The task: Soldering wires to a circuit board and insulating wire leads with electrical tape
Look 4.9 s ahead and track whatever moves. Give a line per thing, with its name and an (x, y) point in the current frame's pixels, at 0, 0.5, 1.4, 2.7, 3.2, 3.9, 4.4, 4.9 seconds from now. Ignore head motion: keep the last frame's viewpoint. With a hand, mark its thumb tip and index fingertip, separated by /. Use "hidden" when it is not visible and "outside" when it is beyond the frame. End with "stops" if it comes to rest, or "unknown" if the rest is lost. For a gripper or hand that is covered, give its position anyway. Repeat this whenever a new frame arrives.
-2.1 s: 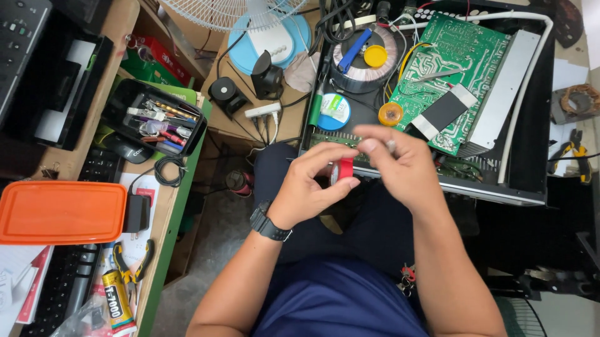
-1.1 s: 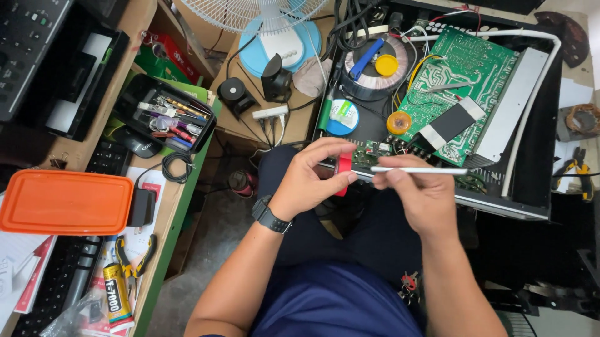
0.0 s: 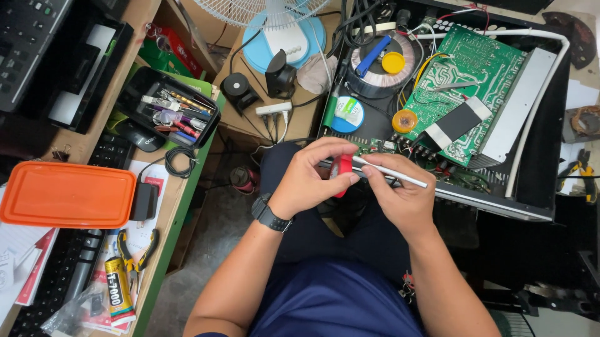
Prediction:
red electrical tape roll: (342, 174) (339, 171) (335, 169) (182, 222) (149, 240) (357, 173) (388, 162) (405, 162)
silver craft knife: (389, 172) (375, 178) (393, 177) (232, 158) (199, 169) (402, 169) (405, 160) (453, 136)
small scrap of red tape: hidden hidden hidden (201, 185) (174, 197) (181, 195) stops
left hand: (355, 178)/(356, 148) (353, 177)/(356, 150) (349, 176)/(351, 143) (199, 222)/(147, 186) (173, 236)/(110, 210) (377, 192)/(361, 121) (401, 177)/(402, 130) (424, 173)/(410, 145)
right hand: (364, 165)/(367, 158) (355, 166)/(352, 163) (373, 165)/(370, 163) (208, 180)/(210, 183) (187, 190)/(199, 190) (374, 160)/(364, 156) (403, 141)/(401, 146) (438, 119)/(436, 125)

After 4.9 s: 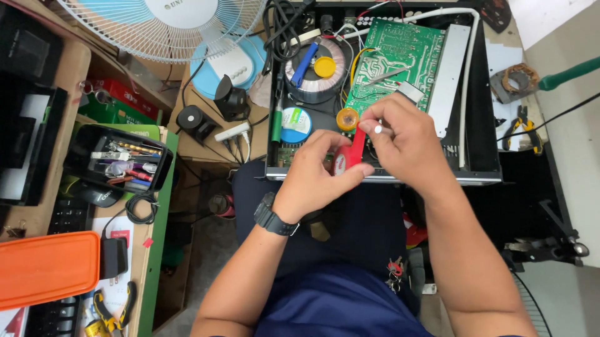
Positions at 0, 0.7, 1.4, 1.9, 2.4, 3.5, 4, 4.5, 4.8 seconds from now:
red electrical tape roll: (347, 163) (341, 176) (338, 177) (335, 178) (323, 177) (322, 176) (322, 178) (320, 176) (291, 174)
silver craft knife: (381, 130) (387, 128) (380, 128) (379, 123) (410, 151) (363, 179) (358, 180) (361, 178) (378, 166)
strip of red tape: hidden hidden hidden hidden hidden hidden hidden (328, 143) (292, 140)
left hand: (364, 170)/(348, 145) (364, 187)/(345, 137) (362, 181)/(355, 143) (357, 182)/(353, 144) (338, 185)/(331, 139) (340, 190)/(336, 140) (341, 189)/(337, 141) (340, 189)/(333, 138) (312, 185)/(296, 134)
right hand: (364, 118)/(363, 123) (365, 124)/(361, 128) (360, 127)/(358, 131) (355, 125)/(353, 125) (420, 135)/(380, 146) (342, 170)/(335, 169) (339, 169)/(331, 167) (341, 168)/(335, 167) (357, 160)/(353, 154)

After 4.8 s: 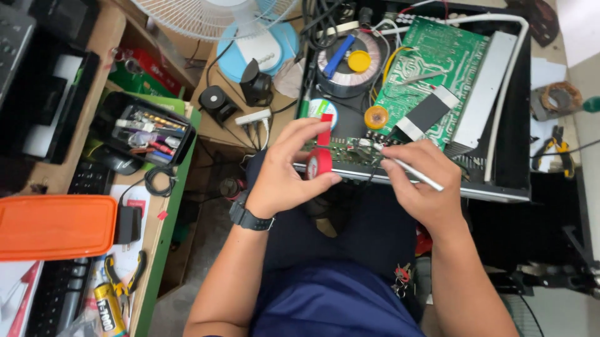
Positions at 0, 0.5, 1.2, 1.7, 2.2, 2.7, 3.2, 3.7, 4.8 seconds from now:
red electrical tape roll: (319, 164) (309, 154) (375, 109) (434, 52) (440, 55) stops
silver craft knife: (409, 168) (355, 149) (402, 100) (449, 24) (371, 123) (368, 139) (355, 146) (353, 152) (122, 129)
strip of red tape: (324, 129) (297, 118) (307, 89) (346, 88) (341, 91) (334, 96) (343, 109) (344, 123) (137, 173)
clear plastic knife cap: hidden hidden hidden hidden hidden (331, 123) (331, 137) (333, 146) hidden
left hand: (339, 178)/(329, 124) (330, 161)/(300, 111) (331, 125)/(310, 81) (321, 121)/(344, 95) (322, 112)/(343, 97) (329, 126)/(344, 96) (326, 141)/(347, 112) (327, 144)/(352, 121) (159, 185)/(132, 164)
right hand: (387, 159)/(384, 152) (335, 168)/(334, 135) (363, 132)/(380, 88) (426, 65)/(438, 43) (373, 146)/(373, 111) (376, 145)/(366, 134) (368, 149)/(355, 145) (354, 154)/(346, 145) (158, 142)/(146, 140)

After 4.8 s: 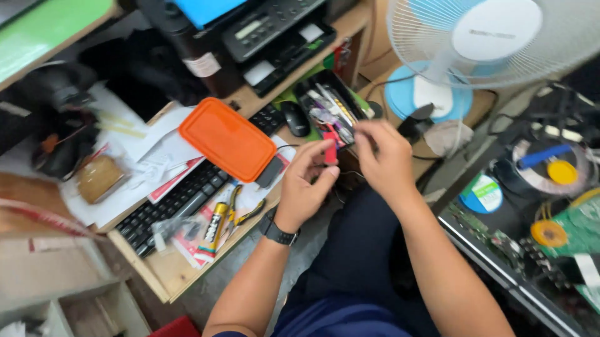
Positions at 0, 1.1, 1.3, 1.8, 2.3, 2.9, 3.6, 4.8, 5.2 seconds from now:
strip of red tape: (330, 148) (586, 302) (589, 301) (590, 297) outside outside outside outside outside
black power adapter with white ends and cable: (579, 271) (579, 271) (579, 271) (579, 271) outside outside outside hidden hidden
left hand: (337, 168)/(331, 139) (569, 331)/(585, 278) (538, 279)/(550, 265) (538, 254)/(530, 254) (550, 264)/(550, 266) outside outside outside (542, 311)/(553, 317)
right hand: (358, 134)/(351, 127) (589, 309)/(587, 305) outside outside outside outside outside outside outside

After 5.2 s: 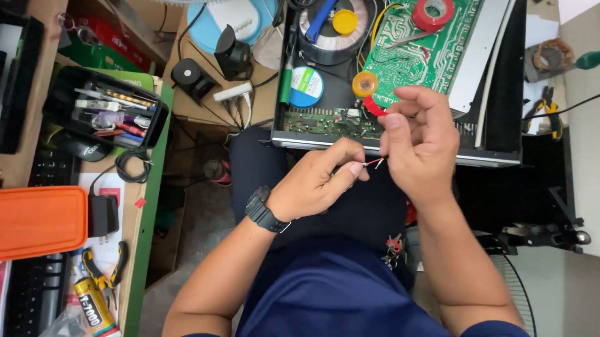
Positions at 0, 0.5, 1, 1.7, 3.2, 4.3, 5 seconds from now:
strip of red tape: (374, 107) (363, 109) (361, 111) (361, 106) (374, 127) (381, 119) (367, 125)
black power adapter with white ends and cable: hidden hidden hidden hidden (325, 189) (312, 198) (309, 204)
left hand: (355, 164)/(366, 162) (357, 171)/(365, 174) (359, 177)/(361, 171) (360, 180)/(365, 181) (336, 130)/(344, 139) (322, 127)/(331, 135) (325, 136)/(336, 140)
right hand: (397, 111)/(401, 90) (384, 113)/(391, 94) (382, 114)/(390, 95) (382, 109)/(388, 92) (391, 134)/(381, 128) (396, 135)/(385, 108) (347, 143)/(368, 120)

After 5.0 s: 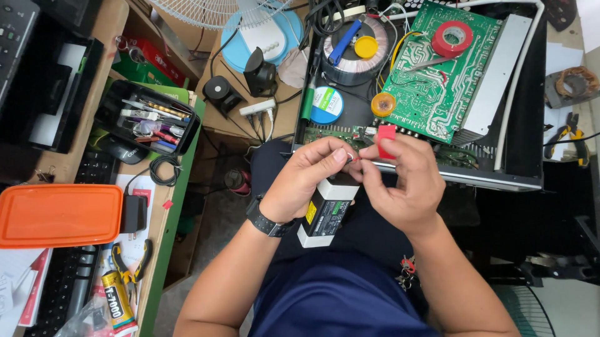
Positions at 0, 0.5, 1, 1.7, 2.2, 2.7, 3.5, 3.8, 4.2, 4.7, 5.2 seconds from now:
strip of red tape: (385, 141) (392, 125) (352, 171) (359, 164) (356, 162) (357, 163) (356, 165) (356, 173) (354, 182) (354, 180) (358, 179)
black power adapter with white ends and cable: (327, 212) (325, 210) (324, 206) (330, 203) (330, 201) (330, 200) (322, 200) (316, 205) (309, 209) stops
left hand: (344, 150)/(355, 154) (345, 149)/(352, 154) (341, 142)/(342, 150) (345, 144)/(349, 152) (347, 140)/(352, 154) (346, 142)/(352, 152) (350, 149)/(357, 152) (348, 155)/(354, 161) (348, 166)/(355, 173) stops
right hand: (366, 157)/(386, 137) (369, 148)/(398, 117) (366, 168)/(356, 164) (368, 160)/(359, 154) (366, 159)/(357, 154) (368, 159)/(358, 154) (358, 170)/(362, 150) (394, 155)/(374, 142) (370, 164)/(357, 169) (364, 173)/(357, 164) (373, 169)/(365, 161)

